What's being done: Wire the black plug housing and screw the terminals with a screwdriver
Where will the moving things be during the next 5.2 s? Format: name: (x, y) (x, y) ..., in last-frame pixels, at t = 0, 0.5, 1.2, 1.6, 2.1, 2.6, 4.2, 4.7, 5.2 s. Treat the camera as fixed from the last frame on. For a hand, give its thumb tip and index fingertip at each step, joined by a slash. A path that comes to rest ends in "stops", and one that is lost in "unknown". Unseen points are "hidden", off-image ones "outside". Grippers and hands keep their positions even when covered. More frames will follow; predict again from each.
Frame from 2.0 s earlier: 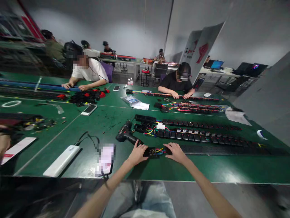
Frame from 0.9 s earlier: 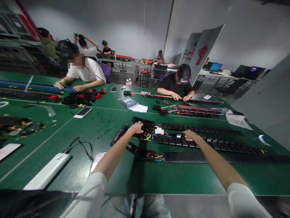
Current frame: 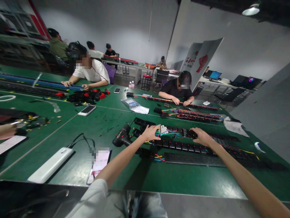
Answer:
black socket strip with white breaker and wires: (206, 138) (210, 153) (197, 165) (200, 163) (213, 170) (217, 179) (212, 179) stops
black cordless drill screwdriver: (122, 136) (122, 136) (122, 136) (122, 136) (122, 136) (122, 136) (158, 175) (171, 190) (188, 209)
left hand: (160, 140)/(160, 124) (158, 150)/(158, 133) (133, 178)/(137, 164) (135, 181)/(137, 166) (142, 177)/(144, 164) (156, 183)/(158, 165) (150, 180)/(150, 174) (146, 133)/(147, 129) (149, 134)/(148, 127)
right hand: (195, 139)/(190, 130) (202, 153)/(196, 139) (176, 174)/(165, 163) (203, 164)/(194, 156) (219, 174)/(208, 162) (228, 183)/(216, 171) (143, 191)/(141, 194) unknown

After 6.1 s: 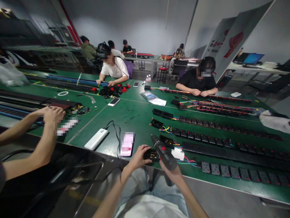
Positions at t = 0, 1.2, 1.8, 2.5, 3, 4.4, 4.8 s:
black socket strip with white breaker and wires: (233, 172) (233, 172) (233, 172) (239, 172) stops
black cordless drill screwdriver: (165, 154) (138, 138) (139, 135) stops
black plug housing with brass terminals: (151, 155) (154, 147) (153, 144) (160, 155) (160, 158) (159, 162) (160, 161)
smartphone with lit pink screen: (127, 144) (123, 137) stops
left hand: (151, 161)/(152, 148) (128, 140)/(128, 134) (137, 137)/(140, 133) (160, 159)/(164, 150) (162, 162)/(164, 153) stops
right hand: (161, 161)/(162, 158) (138, 149)/(142, 139) (154, 152)/(152, 147) (184, 160)/(184, 148) (189, 155)/(187, 147) (168, 164)/(170, 165) (169, 163)/(169, 163)

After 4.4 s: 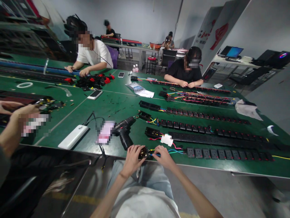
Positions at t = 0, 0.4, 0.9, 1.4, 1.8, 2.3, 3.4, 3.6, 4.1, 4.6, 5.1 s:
black plug housing with brass terminals: (144, 153) (145, 153) (148, 153) (150, 152) (148, 151) stops
left hand: (145, 156)/(146, 147) (146, 155)/(147, 146) (149, 156)/(150, 146) (149, 156)/(151, 146) (149, 156)/(152, 145) (149, 155)/(151, 144) (148, 153)/(149, 143) (147, 151)/(147, 142) (148, 154)/(150, 143) stops
right hand: (153, 155)/(155, 156) (154, 154)/(154, 154) (154, 152)/(152, 151) (158, 155)/(156, 154) (158, 154)/(156, 154) (159, 153)/(156, 153) (170, 143)/(169, 141) (170, 146)/(168, 144) (168, 146)/(168, 145) (158, 152)/(155, 150) (158, 150)/(156, 151)

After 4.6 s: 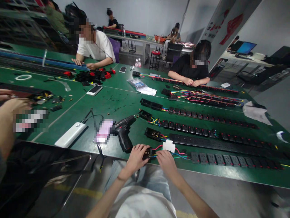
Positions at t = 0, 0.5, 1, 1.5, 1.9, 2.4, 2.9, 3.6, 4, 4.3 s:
right hand: (158, 157)/(155, 154) (158, 155)/(156, 156) (159, 153)/(158, 154) (158, 152)/(156, 154) (159, 152)/(157, 153) (158, 153)/(156, 152) (160, 152)/(158, 154) (159, 155)/(156, 151) (162, 152)/(159, 149) (160, 147)/(157, 146)

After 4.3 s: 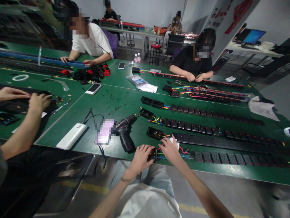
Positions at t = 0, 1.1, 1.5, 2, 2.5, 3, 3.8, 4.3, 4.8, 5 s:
black plug housing with brass terminals: (152, 154) (152, 153) (152, 152) (152, 153) (151, 154) (150, 154) (146, 154) (140, 160) stops
left hand: (153, 159)/(155, 148) (153, 157)/(155, 146) (153, 157)/(155, 146) (153, 157)/(155, 147) (152, 158)/(155, 147) (151, 158)/(155, 147) (150, 159)/(151, 147) (124, 159)/(127, 154) (128, 155)/(131, 150) (121, 162)/(123, 155)
right hand: (162, 147)/(159, 146) (172, 151)/(175, 146) (173, 149)/(177, 141) (162, 158)/(160, 155) (163, 157)/(160, 156) (162, 158)/(160, 156) (137, 118)/(138, 117) (131, 120)/(133, 117) (130, 152)/(131, 154) (126, 153)/(125, 154)

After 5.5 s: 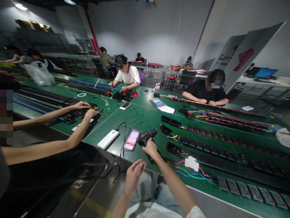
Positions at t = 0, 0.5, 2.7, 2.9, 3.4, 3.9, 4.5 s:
black cordless drill screwdriver: (146, 138) (167, 146) (224, 200) (222, 194) (217, 177) (218, 184) (198, 181)
black plug housing with brass terminals: (169, 163) hidden (174, 160) stops
left hand: (142, 164)/(142, 160) (145, 161)/(145, 157) (171, 160)/(175, 158) (173, 162)/(176, 160) (175, 163)/(178, 159) (171, 157)/(173, 155) (172, 158)/(174, 157)
right hand: (144, 148)/(150, 138) (162, 157)/(161, 149) (215, 198)/(208, 205) (215, 192)/(217, 209) (211, 176)/(218, 189) (210, 182)/(210, 191) (193, 176)/(190, 170)

